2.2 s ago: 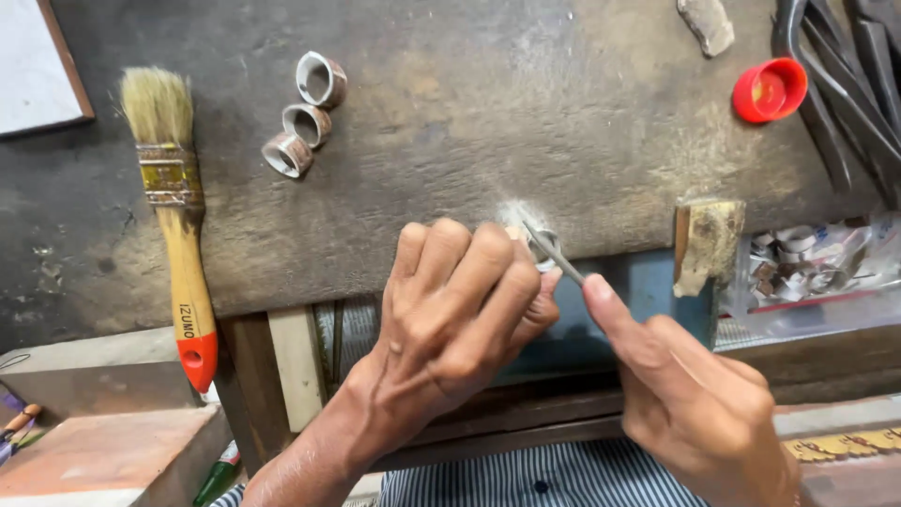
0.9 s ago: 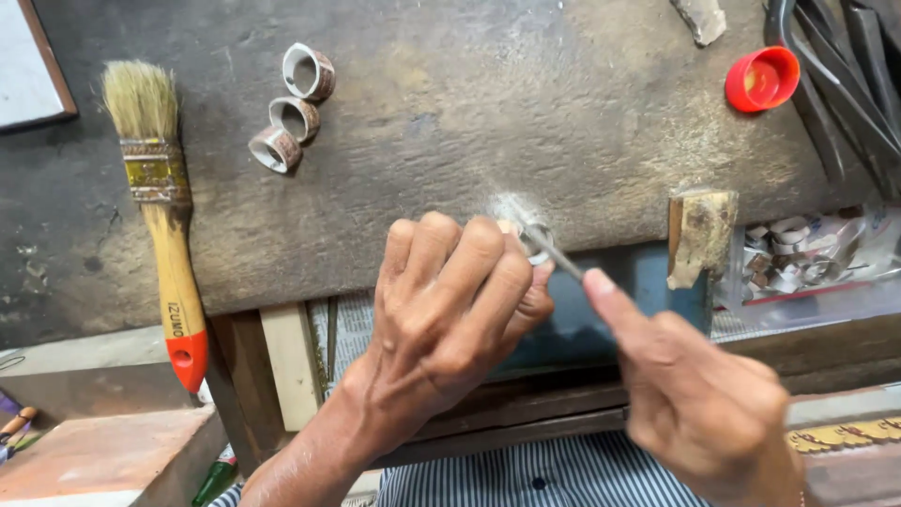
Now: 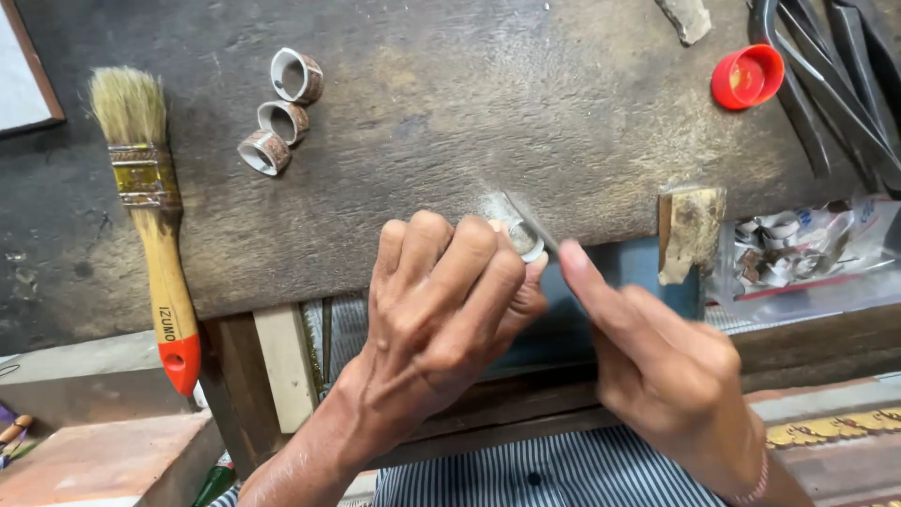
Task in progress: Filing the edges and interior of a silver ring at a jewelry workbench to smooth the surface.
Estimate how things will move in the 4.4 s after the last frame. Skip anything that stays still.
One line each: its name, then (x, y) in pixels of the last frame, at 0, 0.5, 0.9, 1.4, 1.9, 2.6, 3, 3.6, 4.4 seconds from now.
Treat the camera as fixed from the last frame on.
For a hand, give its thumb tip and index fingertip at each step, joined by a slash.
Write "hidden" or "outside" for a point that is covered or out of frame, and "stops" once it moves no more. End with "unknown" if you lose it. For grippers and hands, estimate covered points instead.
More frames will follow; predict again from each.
metal needle file with red handle: (538, 231) (515, 193) (517, 196) (529, 193) (550, 247) (510, 185) (511, 186) (545, 245) (554, 243)
left hand: (531, 264)/(499, 279) (527, 250)/(504, 276) (528, 255)/(500, 279) (534, 251)/(505, 254) (531, 253)/(502, 262) (531, 256)/(502, 266) (533, 252)/(503, 269) (528, 253)/(501, 272) (525, 252)/(496, 288)
right hand: (601, 305)/(571, 256) (579, 276)/(558, 220) (587, 278)/(561, 226) (598, 282)/(576, 225) (627, 320)/(593, 278) (596, 267)/(560, 215) (589, 264)/(559, 211) (619, 325)/(589, 277) (624, 320)/(595, 273)

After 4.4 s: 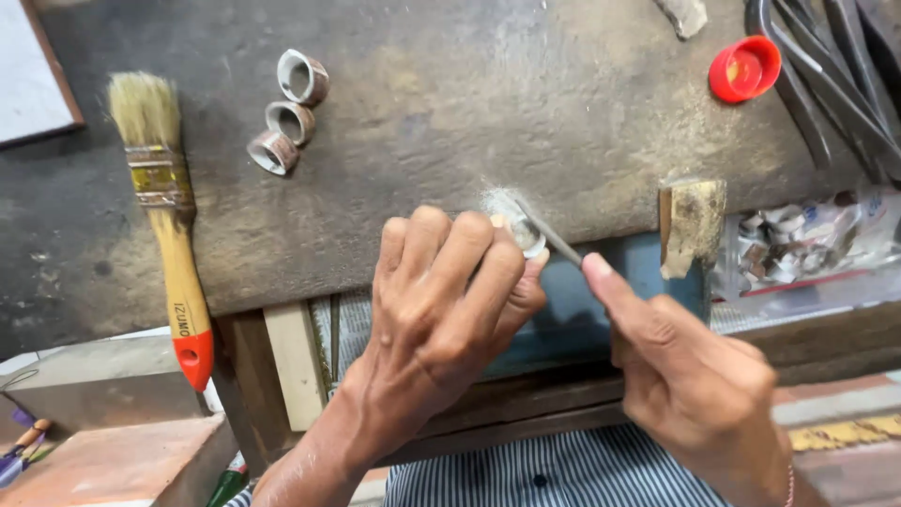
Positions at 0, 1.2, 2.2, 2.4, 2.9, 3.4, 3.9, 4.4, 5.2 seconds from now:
plain silver ring: (528, 237) (602, 294) (595, 288) (597, 296) (594, 315) (585, 305) (575, 287) (562, 278) (557, 275)
metal needle file with red handle: (555, 239) (637, 258) (628, 265) (625, 274) (625, 299) (610, 276) (601, 241) (561, 219) (540, 218)
left hand: (524, 247)/(497, 282) (598, 334)/(592, 258) (585, 323)/(588, 274) (579, 312)/(586, 287) (582, 343)/(568, 293) (576, 340)/(584, 277) (567, 321)/(576, 263) (560, 319)/(562, 253) (555, 312)/(554, 253)
right hand: (625, 314)/(595, 268) (618, 311)/(622, 303) (619, 300)/(620, 288) (615, 306)/(614, 291) (616, 324)/(607, 299) (616, 306)/(608, 281) (617, 292)/(630, 244) (597, 296)/(605, 242) (603, 284)/(583, 240)

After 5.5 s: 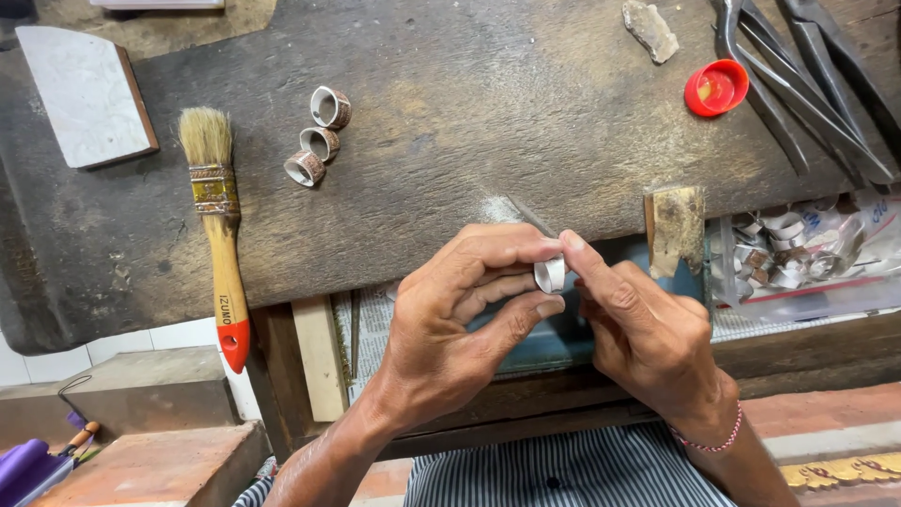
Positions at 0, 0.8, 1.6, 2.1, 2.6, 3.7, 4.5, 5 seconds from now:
plain silver ring: (550, 273) (552, 278) (545, 279) (544, 283) (541, 281) (511, 245) stops
left hand: (550, 307)/(548, 255) (546, 301)/(549, 256) (561, 313)/(551, 257) (541, 295)/(542, 261) (548, 314)/(532, 290) (513, 259)/(511, 229) (523, 270)/(505, 227) (518, 267)/(495, 230)

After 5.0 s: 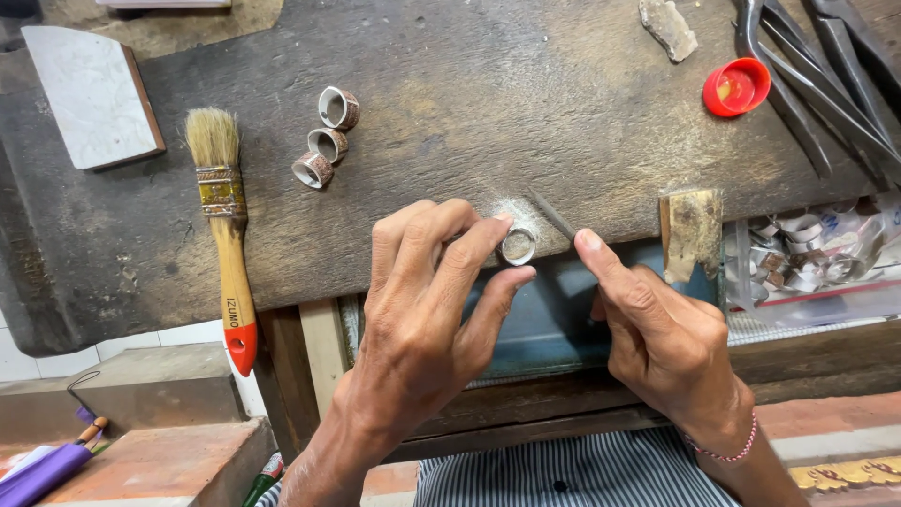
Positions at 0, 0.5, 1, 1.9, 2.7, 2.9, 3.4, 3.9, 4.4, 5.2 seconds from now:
metal needle file with red handle: (558, 221) (559, 240) (516, 217) (541, 239) (551, 261) (515, 212) (518, 206) (537, 219) (548, 241) (538, 233)
left hand: (526, 267)/(502, 229) (531, 262)/(505, 243) stops
right hand: (612, 287)/(593, 246) (608, 315)/(598, 261) (579, 283)/(553, 237) (598, 303)/(571, 260) (609, 326)/(586, 280) (577, 293)/(553, 233) (579, 280)/(560, 231) (602, 298)/(579, 247) (606, 311)/(584, 265) (614, 303)/(577, 262)

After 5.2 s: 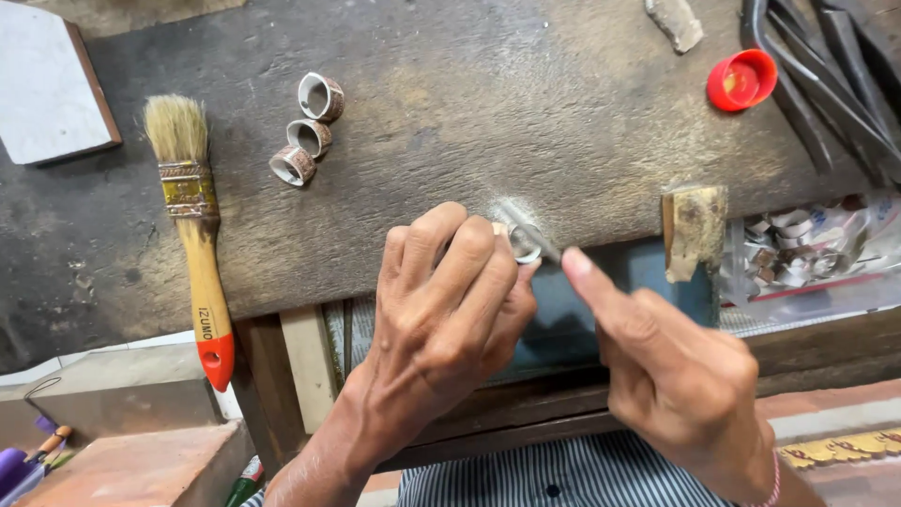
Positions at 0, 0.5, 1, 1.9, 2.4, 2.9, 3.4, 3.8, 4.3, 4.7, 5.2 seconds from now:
metal needle file with red handle: (536, 235) (550, 224) (560, 227) (509, 199) (512, 199) (551, 215) (549, 207) (547, 224) (562, 227) (541, 235) (525, 218)
left hand: (520, 258)/(504, 254) (531, 266)/(506, 244) (545, 264)/(511, 232) (528, 261)/(518, 256) (528, 260)/(512, 252) (538, 251)/(518, 254) (542, 259)/(512, 243) (550, 264)/(511, 226) (549, 257)/(518, 233) (544, 257)/(519, 232) (548, 254)/(524, 239)
right hand: (616, 308)/(579, 266) (615, 297)/(591, 253) (615, 301)/(598, 253) (590, 273)/(551, 226) (588, 273)/(558, 227) (616, 294)/(592, 248) (611, 284)/(595, 235) (603, 295)/(591, 249) (616, 298)/(598, 252) (601, 305)/(576, 262) (592, 285)/(567, 245)

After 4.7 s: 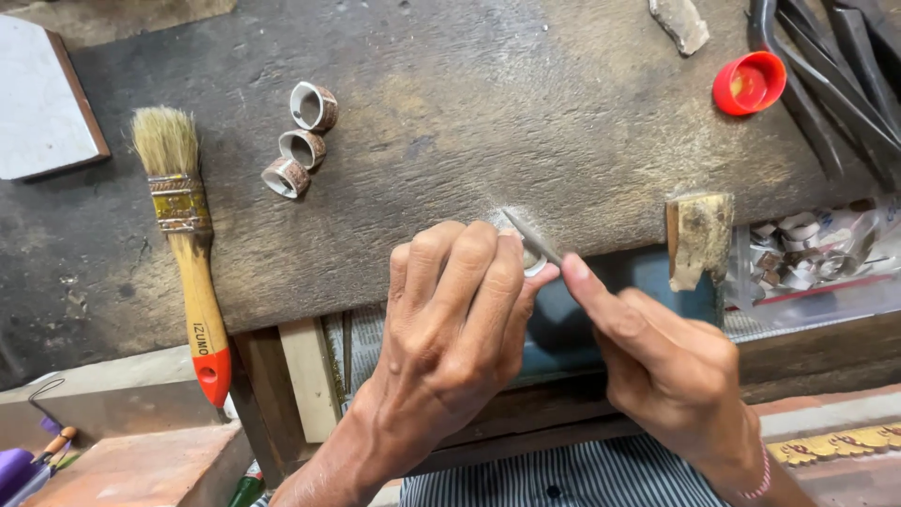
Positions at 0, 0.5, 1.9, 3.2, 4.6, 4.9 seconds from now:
plain silver ring: (531, 258) (534, 259) (535, 257) (539, 274) (589, 319) (586, 323)
metal needle file with red handle: (539, 242) (522, 225) (554, 254) (588, 250) (625, 263) (612, 247)
left hand: (541, 269)/(515, 243) (545, 266)/(520, 250) (549, 266)/(518, 250) (552, 291)/(529, 261) (580, 357)/(560, 320) (591, 361)/(575, 288)
right hand: (601, 312)/(574, 270) (591, 293)/(565, 252) (618, 325)/(594, 283) (598, 304)/(593, 262) (619, 308)/(612, 293) (617, 298)/(605, 278)

